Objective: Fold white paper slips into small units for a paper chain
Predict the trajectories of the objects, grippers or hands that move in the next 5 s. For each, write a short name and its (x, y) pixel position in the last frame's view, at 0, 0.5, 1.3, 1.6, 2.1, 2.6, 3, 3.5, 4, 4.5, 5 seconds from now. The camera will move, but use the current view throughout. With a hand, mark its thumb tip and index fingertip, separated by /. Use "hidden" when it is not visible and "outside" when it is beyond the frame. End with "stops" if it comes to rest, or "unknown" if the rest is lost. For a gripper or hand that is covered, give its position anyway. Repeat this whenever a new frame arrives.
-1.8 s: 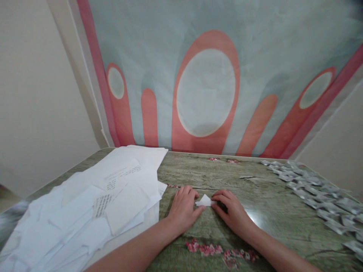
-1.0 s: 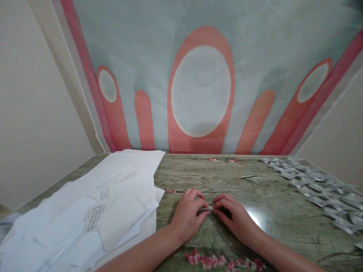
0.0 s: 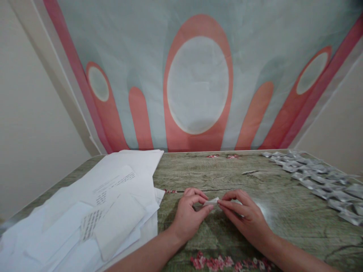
small folded white paper: (212, 202) (212, 206) (213, 203) (215, 192) (215, 195) (214, 199) (216, 198) (214, 197) (215, 198) (213, 199) (211, 204)
left hand: (213, 206)/(211, 209) (213, 209)/(216, 212) (213, 208)/(215, 206) (206, 200)/(208, 197) (206, 199)/(209, 193) (206, 199)/(209, 200) (207, 200)/(209, 200) (207, 200)/(210, 199) (208, 201)/(211, 200) (213, 207)/(211, 191) (214, 210)/(215, 211)
right hand: (224, 206)/(216, 203) (223, 208)/(218, 208) (223, 205)/(220, 207) (225, 196)/(224, 200) (224, 201)/(223, 204) (224, 201)/(223, 204) (225, 200)/(224, 205) (224, 199)/(221, 201) (224, 199)/(222, 201) (223, 202)/(222, 203) (223, 208)/(219, 205)

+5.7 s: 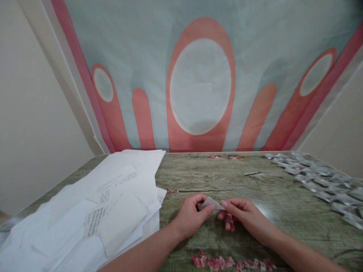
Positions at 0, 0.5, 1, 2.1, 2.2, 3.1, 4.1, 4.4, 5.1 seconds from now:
small folded white paper: (211, 203) (210, 205) (211, 205) (216, 196) (216, 196) (216, 197) (217, 197) (218, 198) (218, 201)
left hand: (215, 207)/(212, 211) (215, 208)/(212, 211) (215, 211)/(213, 214) (210, 197)/(204, 193) (210, 196)/(206, 195) (208, 197)/(210, 197) (209, 203)/(213, 199) (209, 205)/(214, 202) (208, 205)/(212, 204)
right hand: (221, 202)/(220, 218) (221, 206)/(221, 221) (221, 211)/(224, 221) (225, 202)/(227, 212) (225, 202)/(227, 212) (224, 203)/(223, 209) (224, 200)/(227, 209) (225, 199)/(229, 210) (224, 202)/(231, 218)

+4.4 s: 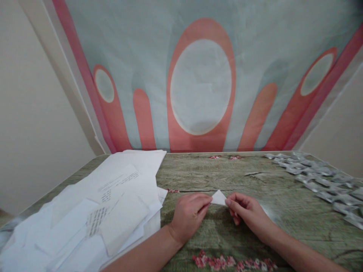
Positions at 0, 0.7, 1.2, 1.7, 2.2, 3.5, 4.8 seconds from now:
small folded white paper: (218, 198) (218, 201) (217, 197) (215, 197) (215, 199) (215, 198) (217, 206)
left hand: (210, 205)/(215, 202) (209, 205)/(213, 204) (208, 199)/(213, 199) (208, 199)/(207, 194) (209, 198)/(208, 202) (208, 199)/(206, 198) (219, 216)/(220, 200)
right hand: (226, 199)/(230, 210) (225, 202)/(232, 218) (223, 201)/(224, 211) (223, 203)/(223, 209) (223, 204)/(226, 212) (223, 202)/(229, 213) (221, 213)/(219, 211)

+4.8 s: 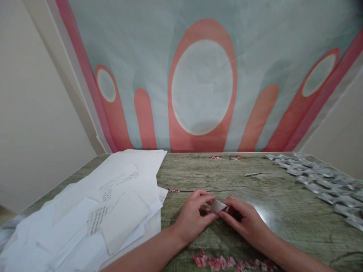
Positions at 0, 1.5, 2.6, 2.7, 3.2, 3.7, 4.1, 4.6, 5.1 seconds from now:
small folded white paper: (217, 206) (216, 213) (217, 214) (217, 215) (217, 214) (216, 211) stops
left hand: (219, 216)/(220, 200) (211, 213)/(218, 206) (220, 224)/(216, 208) (220, 224)/(216, 208) (221, 224)/(215, 207) (221, 225)/(216, 208) (221, 226)/(216, 209) (212, 214)/(211, 214) (211, 212)/(211, 212)
right hand: (221, 213)/(219, 211) (227, 213)/(213, 210) (225, 214)/(212, 207) (224, 215)/(211, 207) (224, 214)/(212, 207) (227, 214)/(213, 206) (226, 217)/(218, 214) stops

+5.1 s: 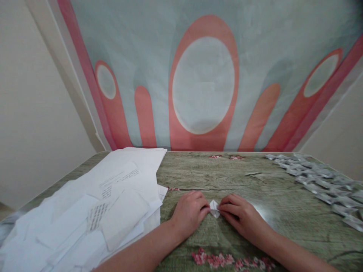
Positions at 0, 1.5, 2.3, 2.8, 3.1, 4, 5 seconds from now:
left hand: (211, 210)/(210, 210) (209, 207)/(209, 208) (207, 207)/(206, 208) (210, 204)/(207, 207) (210, 205)/(208, 203) (212, 210)/(217, 206) (215, 219)/(217, 204)
right hand: (223, 211)/(217, 213) (220, 210)/(219, 211) (220, 205)/(220, 209) (220, 206)/(220, 209) (220, 206)/(221, 209) (223, 205)/(219, 204) (228, 212)/(216, 209)

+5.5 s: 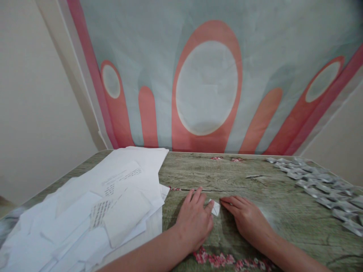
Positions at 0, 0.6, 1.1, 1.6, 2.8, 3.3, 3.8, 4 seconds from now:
left hand: (214, 216)/(215, 202) (214, 212)/(215, 202) (220, 222)/(213, 201) (218, 223)/(210, 203) (216, 219)/(211, 204) (211, 211)/(212, 210) (210, 208)/(214, 200) (210, 208)/(211, 204)
right hand: (233, 211)/(218, 205) (227, 212)/(214, 206) (225, 213)/(214, 206) (225, 214)/(214, 207) (229, 212)/(216, 208) (229, 211)/(216, 206) (224, 210)/(215, 206) (222, 211)/(213, 206)

